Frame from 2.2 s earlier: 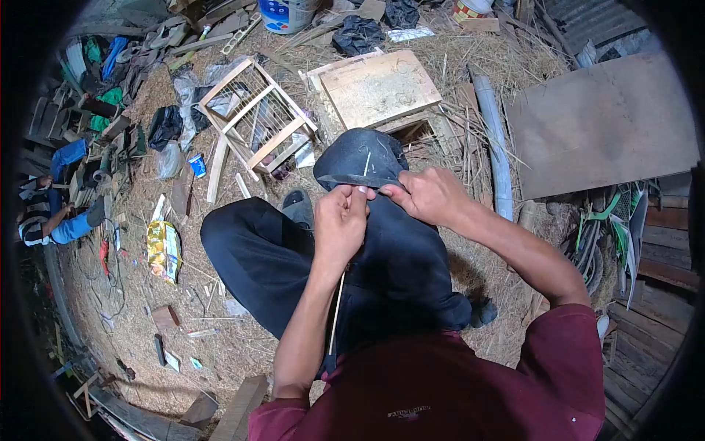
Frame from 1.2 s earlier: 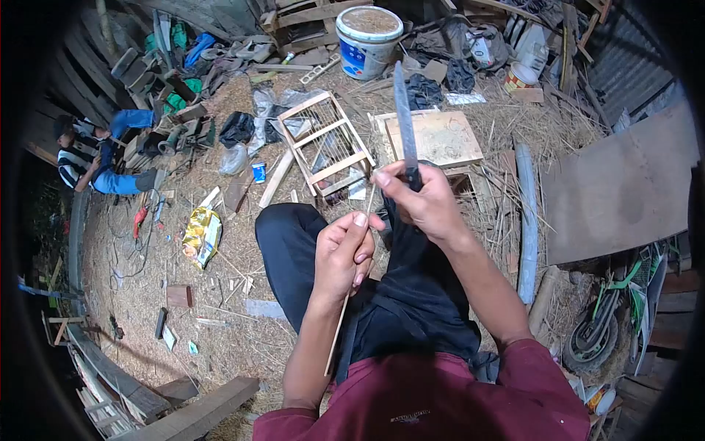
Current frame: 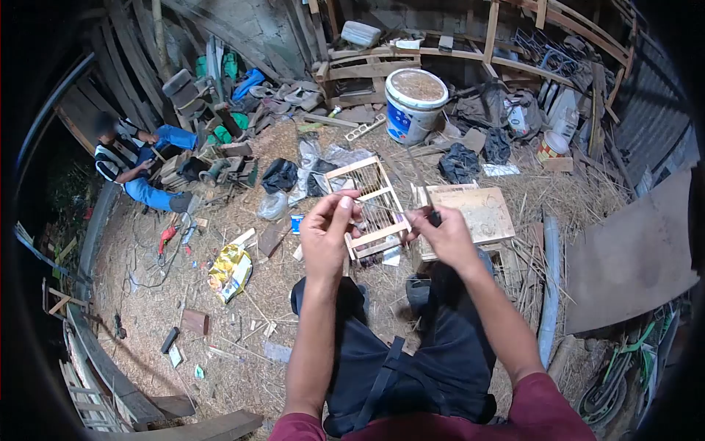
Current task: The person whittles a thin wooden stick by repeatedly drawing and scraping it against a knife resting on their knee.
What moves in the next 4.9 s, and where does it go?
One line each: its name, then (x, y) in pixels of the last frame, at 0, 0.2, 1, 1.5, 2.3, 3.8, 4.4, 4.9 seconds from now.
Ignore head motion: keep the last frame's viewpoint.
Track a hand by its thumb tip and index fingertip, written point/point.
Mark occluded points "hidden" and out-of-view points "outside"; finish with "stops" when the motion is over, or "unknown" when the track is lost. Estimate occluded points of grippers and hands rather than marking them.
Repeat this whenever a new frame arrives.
thin wooden stick: (380, 218) (390, 214) (430, 265) (446, 242) (441, 290) (443, 283) (403, 288) (460, 247)
knife with black handle: (426, 198) (459, 198) (439, 255) (439, 283) (455, 270) (448, 279) (499, 257) (448, 279)
left hand: (346, 198)/(354, 194) (354, 210)/(364, 213) (425, 276)/(432, 281) (433, 283)/(436, 289) (412, 336)/(415, 344) (418, 322)/(422, 329) (368, 351)/(374, 355) (439, 288)/(441, 296)
right hand: (409, 215)/(411, 223) (439, 215)/(444, 219) (447, 254)/(463, 267) (442, 285)/(461, 286) (457, 277)/(476, 283) (458, 295)/(450, 271) (498, 270)/(503, 251) (457, 292)/(448, 269)

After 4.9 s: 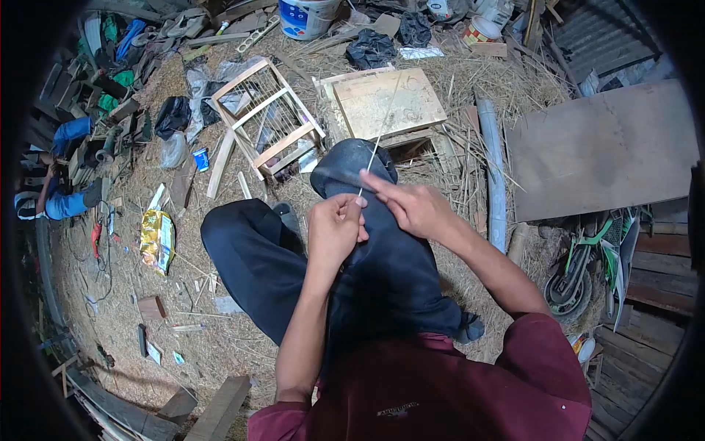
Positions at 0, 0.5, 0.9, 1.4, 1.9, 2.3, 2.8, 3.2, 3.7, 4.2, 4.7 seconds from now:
thin wooden stick: (378, 141) (379, 140) (365, 195) (337, 217) (381, 140) (371, 185) (326, 253) (379, 152) (367, 194) (341, 222) (375, 142)
knife with black handle: (369, 185) (366, 197) (371, 188) (428, 147) (367, 197) (374, 191) (403, 165) (369, 199) (375, 187) (412, 143) (367, 197)
left hand: (360, 198)/(366, 207) (358, 200)/(364, 210) (343, 256)/(351, 261) (310, 294)/(319, 297) (360, 204)/(365, 210) (346, 254)/(354, 258) (292, 334)/(299, 338) (365, 201)/(372, 209) (349, 244)/(355, 254) (314, 306)/(324, 311) (362, 203)/(368, 212)
right hand: (385, 199)/(366, 172) (385, 209)/(360, 186) (388, 201)/(370, 175) (420, 168)/(419, 140) (381, 210)/(360, 185) (388, 205)/(370, 180) (412, 178)/(407, 149) (387, 212)/(363, 184) (388, 199)/(371, 174) (417, 158)/(413, 136) (383, 205)/(364, 181)

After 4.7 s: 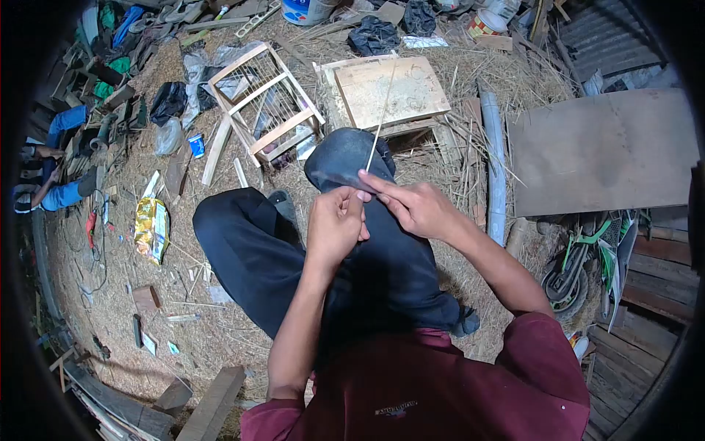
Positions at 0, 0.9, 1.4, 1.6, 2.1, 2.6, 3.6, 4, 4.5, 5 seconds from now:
thin wooden stick: (379, 130) (362, 180) (356, 229) (300, 185) (266, 42) (183, 18) (184, 75) (211, 63) (243, 50) (245, 47)
knife with black handle: (369, 187) (368, 190) (406, 149) (427, 120) (297, 39) (285, 17) (286, 39) (340, 21) (370, 19) (370, 18)
left hand: (364, 193)/(369, 203) (346, 224)/(347, 222) (308, 315)/(311, 312) (290, 291)/(298, 290) (271, 158)/(278, 156) (218, 48)/(226, 44) (205, 74)/(216, 72) (166, 80)/(187, 73) stops
right hand: (385, 196)/(366, 170) (389, 204)/(368, 175) (415, 165)/(409, 139) (416, 138)/(418, 121) (264, 75)/(267, 74) (263, 36)/(260, 49) (264, 63)/(260, 67) (313, 37)/(308, 41) (349, 23)/(341, 27) (349, 19)/(344, 21)

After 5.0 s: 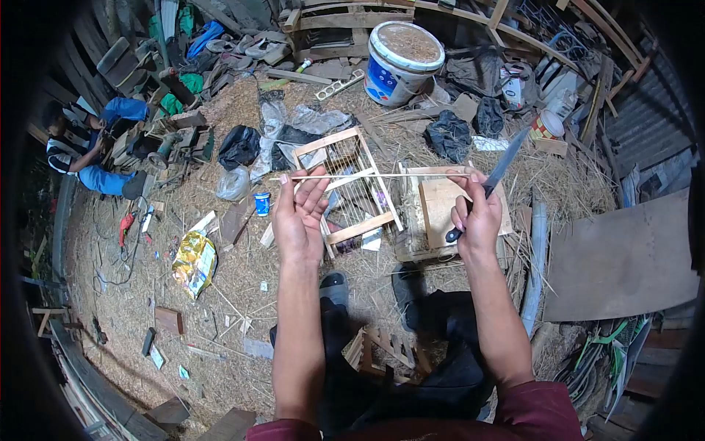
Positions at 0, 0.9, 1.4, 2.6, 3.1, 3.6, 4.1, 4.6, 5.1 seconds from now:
thin wooden stick: (374, 175) (370, 160) (362, 158) (388, 192) (395, 195) stops
knife with black handle: (491, 181) (481, 161) (474, 160) (506, 205) (505, 207) (502, 210) stops
left hand: (283, 178)/(303, 173) (271, 167)/(290, 162) (277, 166)/(282, 161) (286, 187)/(310, 180) (292, 188)/(316, 182) (292, 189)/(313, 181) (292, 191)/(311, 188) (288, 191)/(307, 191) (291, 192)/(309, 183)
right hand: (474, 176)/(468, 174) (464, 160)/(453, 154) (457, 157)/(447, 152) (482, 196)/(479, 187) (491, 199)/(480, 191) (488, 201)/(479, 192) stops

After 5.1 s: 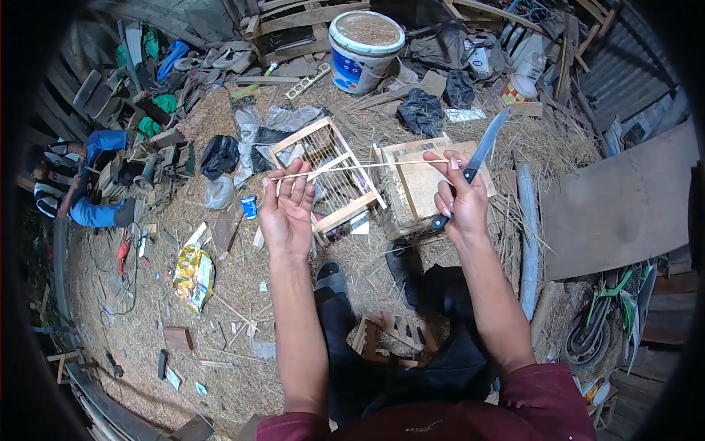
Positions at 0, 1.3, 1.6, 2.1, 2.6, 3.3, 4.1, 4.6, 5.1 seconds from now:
thin wooden stick: (360, 166) (439, 243) (468, 230) (470, 237) (481, 233) (478, 245) (479, 242) (466, 267) (481, 238)
knife with black handle: (473, 168) (490, 184) (452, 275) (465, 274) (473, 268) (466, 272) stops
left hand: (266, 180)/(281, 169) (426, 268)/(435, 278) (440, 275)/(445, 288) (444, 286)/(446, 295) (454, 272)/(457, 282) (447, 288)/(445, 298) (452, 284)/(452, 296) (437, 312)/(437, 325) (455, 279)/(458, 294)
right hand: (456, 159)/(447, 154) (495, 198)/(492, 168) (464, 290)/(455, 264) (472, 291)/(463, 266) (482, 285)/(474, 259) (475, 285)/(468, 258) (477, 292)/(467, 266) (478, 287)/(473, 259) (480, 290)/(470, 264)

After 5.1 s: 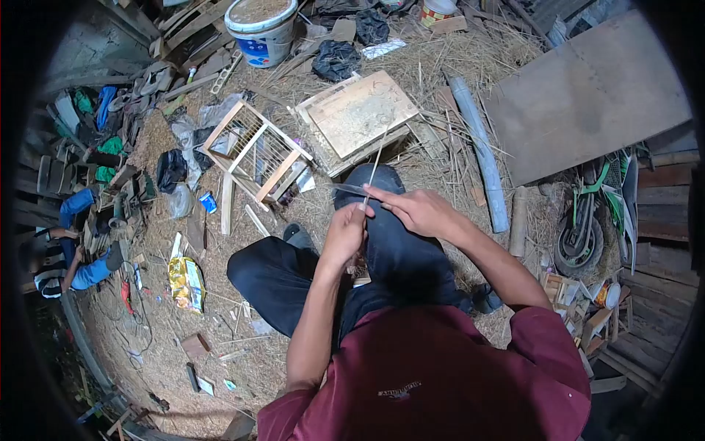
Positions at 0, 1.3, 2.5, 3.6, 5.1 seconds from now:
thin wooden stick: (378, 158) (352, 246) (90, 211) (190, 144) (349, 225)
knife with black handle: (372, 195) (389, 173) (107, 207) (280, 143) (374, 176)
left hand: (363, 204)/(372, 218) (329, 305)/(337, 319) (147, 277)/(155, 265) (219, 234)/(231, 225) (331, 271)/(337, 275)
right hand: (391, 208)/(367, 185) (403, 190)/(390, 166) (115, 252)/(120, 246) (290, 164)/(268, 128) (389, 192)/(372, 167)

